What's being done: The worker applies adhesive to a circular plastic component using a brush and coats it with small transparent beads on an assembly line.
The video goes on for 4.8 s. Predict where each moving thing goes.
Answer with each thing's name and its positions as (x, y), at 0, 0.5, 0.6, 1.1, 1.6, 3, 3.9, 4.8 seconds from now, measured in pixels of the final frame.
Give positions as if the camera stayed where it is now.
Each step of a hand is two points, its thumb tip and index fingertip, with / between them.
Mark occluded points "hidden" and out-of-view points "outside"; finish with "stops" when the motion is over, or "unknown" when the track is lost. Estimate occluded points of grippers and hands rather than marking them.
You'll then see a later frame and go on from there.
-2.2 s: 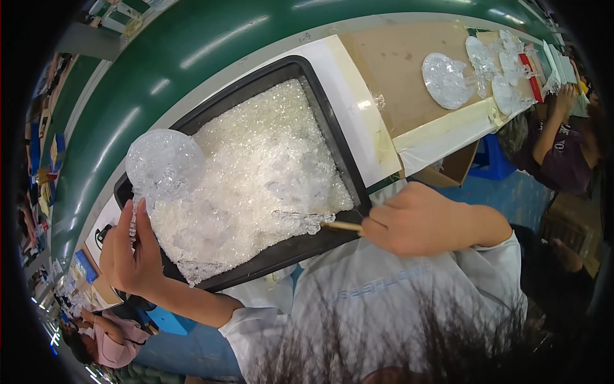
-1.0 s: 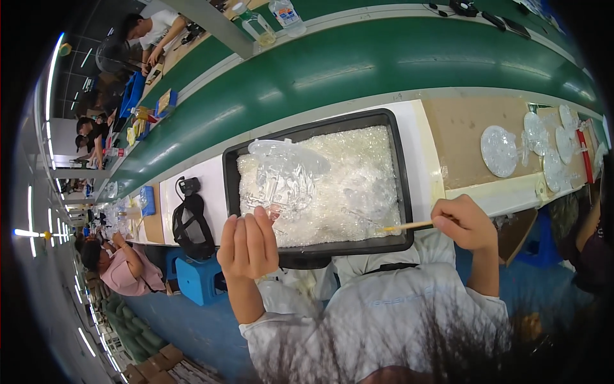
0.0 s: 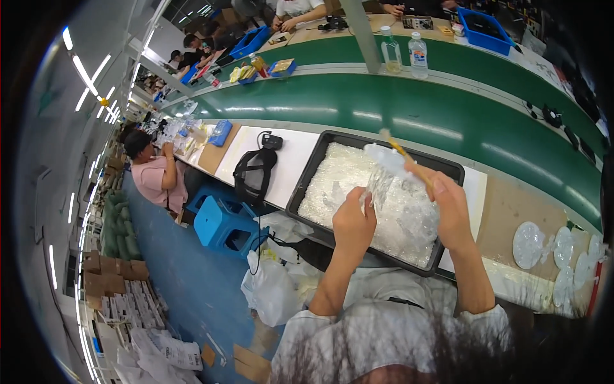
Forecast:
wooden-handled glue brush: (408, 159) (457, 167) (433, 191) (452, 152) (425, 162) (432, 162) (415, 147) (508, 163)
clear plastic ornament with round base: (391, 168) (389, 177) (387, 178) (385, 183) (381, 178) (407, 195) (412, 185) (400, 167)
left hand: (367, 199)/(362, 188) (363, 200)/(354, 191) (362, 197)/(353, 190) (373, 196)/(356, 184) (372, 193)/(363, 172) (383, 193)/(379, 174) (402, 203)/(411, 172) (365, 183)/(363, 164)
right hand: (435, 180)/(424, 196) (458, 204)/(453, 210) (456, 207)/(451, 212) (463, 184)/(459, 193) (444, 171)/(447, 174) (444, 146)/(449, 146) (410, 136)/(424, 135) (469, 206)/(461, 211)

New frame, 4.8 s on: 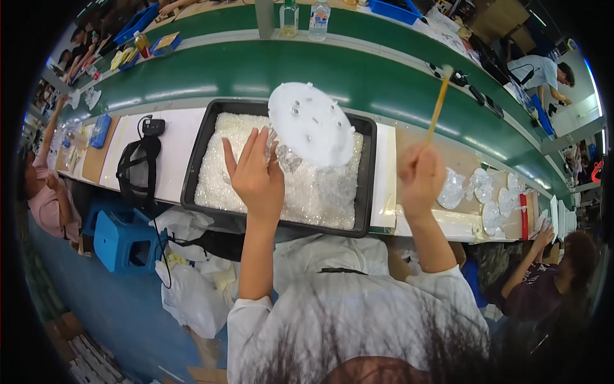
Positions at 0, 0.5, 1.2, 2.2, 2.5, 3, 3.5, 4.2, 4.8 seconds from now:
wooden-handled glue brush: (436, 113) (359, 153) (391, 117) (350, 160) (350, 162) (365, 180) (393, 194) (366, 174) (339, 155)
clear plastic ornament with round base: (310, 127) (309, 123) (301, 125) (318, 62) (321, 65) (345, 60) (365, 57) (370, 60) (395, 59)
left hand: (269, 151)/(267, 129) (268, 148)/(261, 133) (267, 134)/(266, 125) (251, 100)/(244, 93) (246, 102)/(239, 94) (265, 92)/(265, 81) (295, 87)/(286, 72) (319, 73)/(302, 82) (323, 75)/(312, 68)
right hand: (397, 158)/(387, 165) (411, 162)/(398, 184) (401, 157)/(391, 165) (382, 181)/(377, 167) (382, 183)/(377, 169) (395, 193)/(396, 187) (445, 199)/(431, 198) (401, 198)/(405, 190) (355, 198)/(368, 174)

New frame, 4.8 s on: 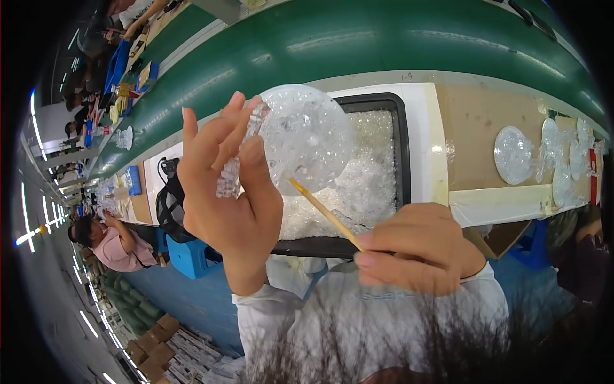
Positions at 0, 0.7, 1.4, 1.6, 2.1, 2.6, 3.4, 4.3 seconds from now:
wooden-handled glue brush: (331, 217) (360, 196) (350, 188) (343, 189) (358, 202) (447, 194) (476, 204) (458, 230)
clear plastic ornament with round base: (299, 139) (362, 148) (353, 160) (355, 162) (346, 155) (346, 18) (419, 36) (419, 36)
clear plastic ornament with round base: (365, 192) (365, 192) (365, 192) (365, 192) (365, 192) (365, 192) (365, 192) (315, 185)
left hand: (244, 137)/(229, 123) (237, 146)/(226, 105) (235, 150)/(228, 112) (239, 153)/(231, 114) (219, 118)/(216, 81) outside (355, 241)/(374, 222) (310, 140)/(290, 143)
right hand: (362, 267)/(366, 255) (384, 254)/(400, 241) (372, 244)/(383, 232) (367, 245)/(378, 235) (391, 258)/(410, 243) (463, 214)/(467, 207) (500, 219)/(496, 204) (481, 240)/(477, 226)

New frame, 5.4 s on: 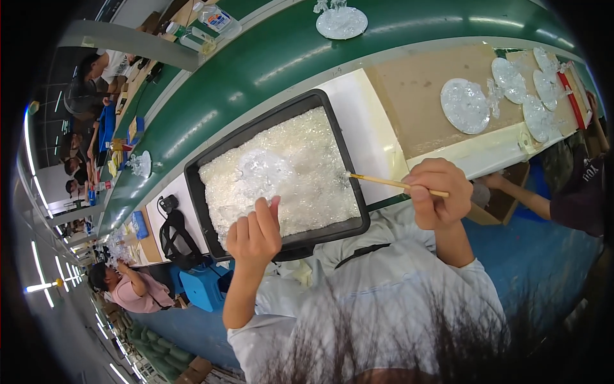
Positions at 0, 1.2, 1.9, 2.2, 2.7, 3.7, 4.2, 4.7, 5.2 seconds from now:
wooden-handled glue brush: (397, 184) (384, 188) (382, 192) (384, 194) (384, 195) (389, 191) (386, 191) stops
clear plastic ornament with round base: (264, 175) (253, 180) (248, 182) (254, 183) (251, 182) (268, 178) stops
left hand: (272, 197)/(257, 199) (258, 221)/(261, 221) (255, 221)/(259, 219) (256, 220)/(260, 218) (248, 218)/(252, 219) (236, 193)/(235, 190) (237, 194)/(234, 191) stops
right hand: (416, 181)/(417, 177) (401, 185)/(402, 181) (403, 189)/(400, 184) (405, 191)/(403, 186) (405, 189)/(403, 184) (406, 186)/(408, 183) (409, 190)/(406, 180) stops

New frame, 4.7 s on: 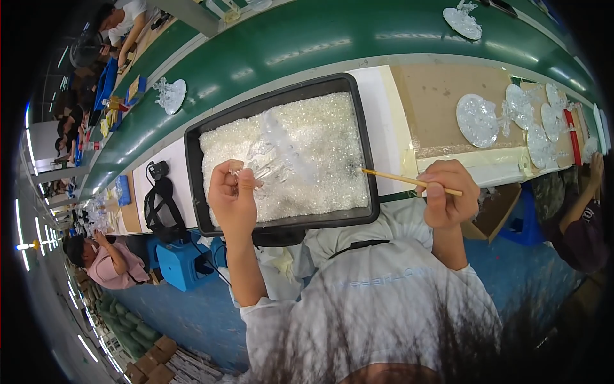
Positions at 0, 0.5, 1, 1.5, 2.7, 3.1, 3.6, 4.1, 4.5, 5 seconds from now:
wooden-handled glue brush: (410, 180) (408, 179) (405, 179) (403, 179) (359, 186) (355, 191) (360, 183) (350, 174) (346, 152) (362, 153)
clear plastic ornament with round base: (285, 150) (286, 149) (288, 149) (274, 144) (271, 119) (284, 125) (283, 128) (284, 133) (282, 137) (295, 141)
left hand: (246, 168)/(241, 163) (245, 167)/(240, 161) (252, 168)/(243, 163) (250, 174)/(239, 169) (256, 185)/(260, 188) (256, 193)/(261, 195) (247, 187)/(252, 196) (248, 185)/(248, 195) (250, 192)/(249, 196) (258, 203)/(261, 202)

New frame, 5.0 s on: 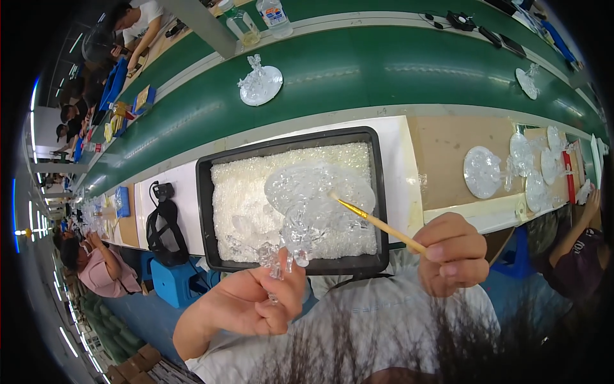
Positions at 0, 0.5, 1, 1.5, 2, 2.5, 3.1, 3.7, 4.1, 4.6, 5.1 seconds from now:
wooden-handled glue brush: (388, 228) (384, 224) (461, 220) (479, 220) (468, 215) (465, 238) (460, 243) (460, 243) (453, 223) (354, 146) (377, 143)
clear plastic ornament with round base: (318, 199) (306, 199) (330, 153) (422, 49) (453, 73) stops
clear plastic ornament with round base: (260, 84) (260, 84) (260, 84) (260, 84) (313, 71) (341, 90) (348, 230) (351, 208) (334, 195) stops
left hand: (283, 259)/(287, 259) (269, 247)/(274, 254) (276, 206)/(277, 205) (375, 48)/(380, 46) (299, 64)/(284, 59) (262, 52)/(269, 59) (334, 211)/(328, 203) (339, 209)/(335, 204) (317, 200)/(314, 193) (313, 201)/(316, 196) (316, 191)/(309, 166)
right hand: (436, 282)/(445, 268) (436, 272)/(442, 258) (496, 261)/(493, 250) (504, 245)/(500, 237) (498, 228)/(493, 220) (497, 256)/(493, 245) (494, 262)/(493, 249) (494, 257)/(488, 246) (484, 234)/(480, 229) (352, 149)/(345, 142) (376, 142)/(370, 138)

